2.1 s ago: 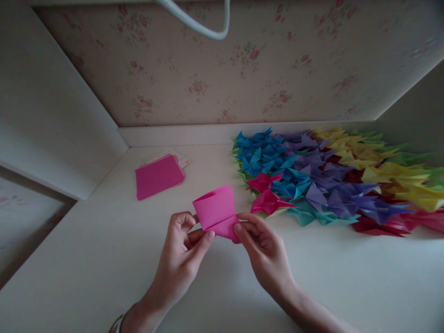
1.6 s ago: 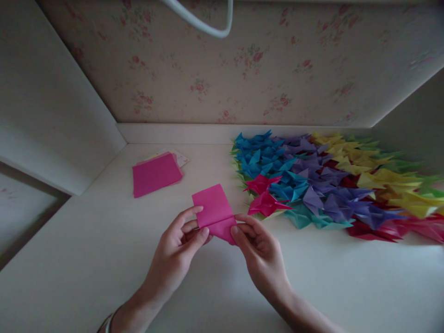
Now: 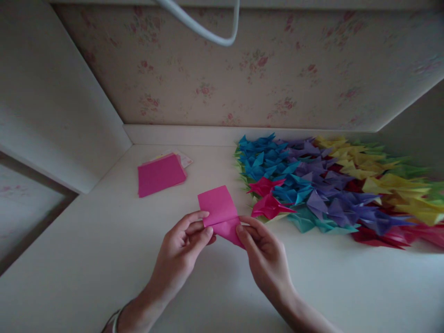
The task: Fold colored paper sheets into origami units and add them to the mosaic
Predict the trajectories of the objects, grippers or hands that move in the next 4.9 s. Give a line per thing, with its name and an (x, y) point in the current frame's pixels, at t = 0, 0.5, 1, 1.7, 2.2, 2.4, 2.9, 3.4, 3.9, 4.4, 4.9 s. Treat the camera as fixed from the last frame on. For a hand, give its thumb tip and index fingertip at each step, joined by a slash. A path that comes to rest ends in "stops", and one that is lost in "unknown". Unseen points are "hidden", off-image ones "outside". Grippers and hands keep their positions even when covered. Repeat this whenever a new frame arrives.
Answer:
partly folded pink paper: (221, 215) (219, 214) (223, 220) (222, 226) (219, 221) (219, 220) (219, 220) (214, 215) (216, 216) stops
left hand: (213, 226)/(210, 215) (213, 228)/(198, 202) (216, 232)/(216, 232) (217, 233)/(217, 242) (218, 233)/(219, 236) (218, 231)/(219, 238) (218, 231)/(221, 232) (215, 225)/(216, 221) (216, 226)/(216, 227) (218, 229)/(219, 226) (220, 230)/(221, 229)
right hand: (238, 225)/(234, 220) (238, 225)/(234, 222) (235, 225)/(228, 234) (233, 228)/(226, 233) (226, 235)/(222, 231) (227, 232)/(222, 234) (229, 229)/(224, 233) (233, 229)/(235, 240) (236, 226)/(237, 239) (236, 224)/(238, 236) (237, 225)/(246, 232)

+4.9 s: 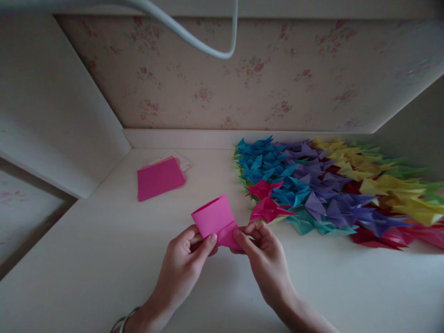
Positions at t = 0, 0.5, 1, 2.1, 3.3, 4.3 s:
partly folded pink paper: (217, 222) (217, 229) (218, 230) (220, 230) (225, 226) (227, 226)
left hand: (219, 234)/(220, 233) (221, 237)/(224, 246) (221, 241)/(224, 254) (205, 234)/(209, 211) (216, 236)/(215, 221) (214, 237)/(215, 217)
right hand: (236, 229)/(245, 236) (231, 233)/(241, 230) (220, 246)/(228, 229) (229, 254)/(221, 243) (239, 235)/(243, 251) (240, 232)/(252, 235)

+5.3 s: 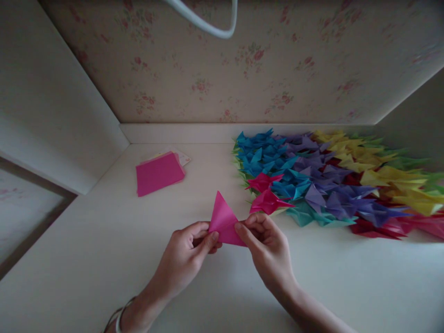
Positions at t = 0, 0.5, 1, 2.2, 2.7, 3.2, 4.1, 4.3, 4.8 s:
partly folded pink paper: (224, 224) (225, 231) (223, 225) (228, 228) (220, 222) (233, 241) (230, 245) stops
left hand: (222, 234)/(220, 243) (224, 240)/(222, 255) (220, 233)/(219, 248) (226, 239)/(224, 246) (220, 230)/(218, 245) (225, 234)/(220, 261) (215, 229)/(219, 249) (216, 230)/(220, 251) (213, 227)/(217, 249)
right hand: (237, 224)/(246, 228) (233, 227)/(241, 230) (226, 233)/(235, 218) (217, 244)/(213, 254) (258, 211)/(233, 215) unknown

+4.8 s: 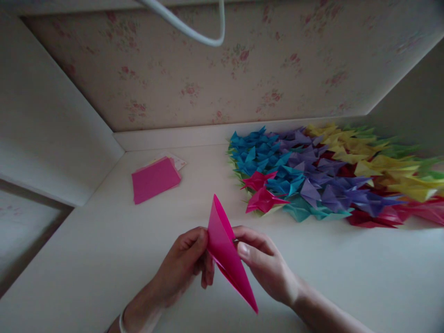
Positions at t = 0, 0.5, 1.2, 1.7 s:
right hand: (237, 245)/(221, 244) (239, 238)/(233, 240) (236, 246)/(234, 234) (235, 250)/(232, 237)

